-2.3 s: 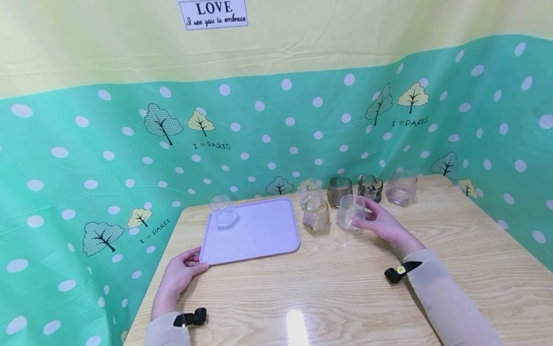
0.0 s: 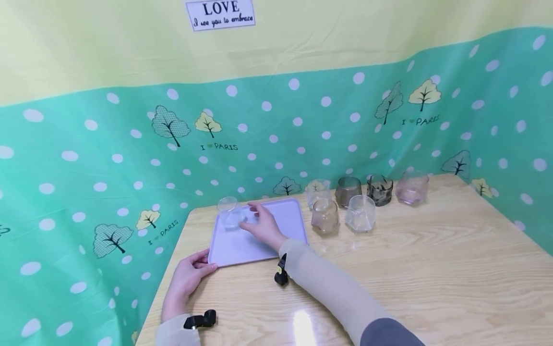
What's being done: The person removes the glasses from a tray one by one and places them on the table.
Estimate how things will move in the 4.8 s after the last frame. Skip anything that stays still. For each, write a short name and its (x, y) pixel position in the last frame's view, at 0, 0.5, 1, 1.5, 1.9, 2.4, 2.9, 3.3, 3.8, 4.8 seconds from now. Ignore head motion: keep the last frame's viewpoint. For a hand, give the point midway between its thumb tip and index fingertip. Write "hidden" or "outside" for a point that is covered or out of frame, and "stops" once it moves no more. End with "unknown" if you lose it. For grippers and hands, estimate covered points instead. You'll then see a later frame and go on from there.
clear hexagonal glass: (231, 213) (231, 213) (231, 212) (232, 213) (234, 215) (242, 221) (246, 222) (250, 224) (260, 226) (293, 224)
right hand: (240, 214) (234, 212) (227, 206) (228, 209) (230, 211) (237, 216) (242, 217) (245, 219) (255, 220) (291, 222)

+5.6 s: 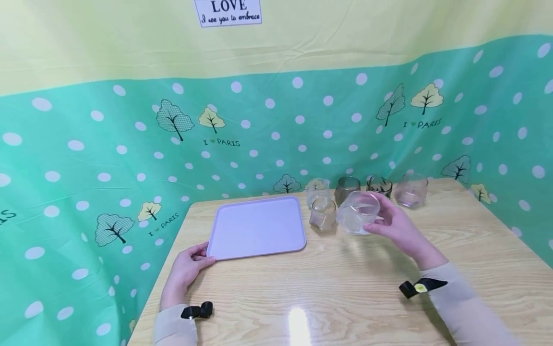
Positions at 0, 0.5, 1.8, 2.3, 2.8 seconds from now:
clear hexagonal glass: (359, 212) (391, 204) (395, 212) stops
right hand: (362, 210) (395, 198) (400, 208) stops

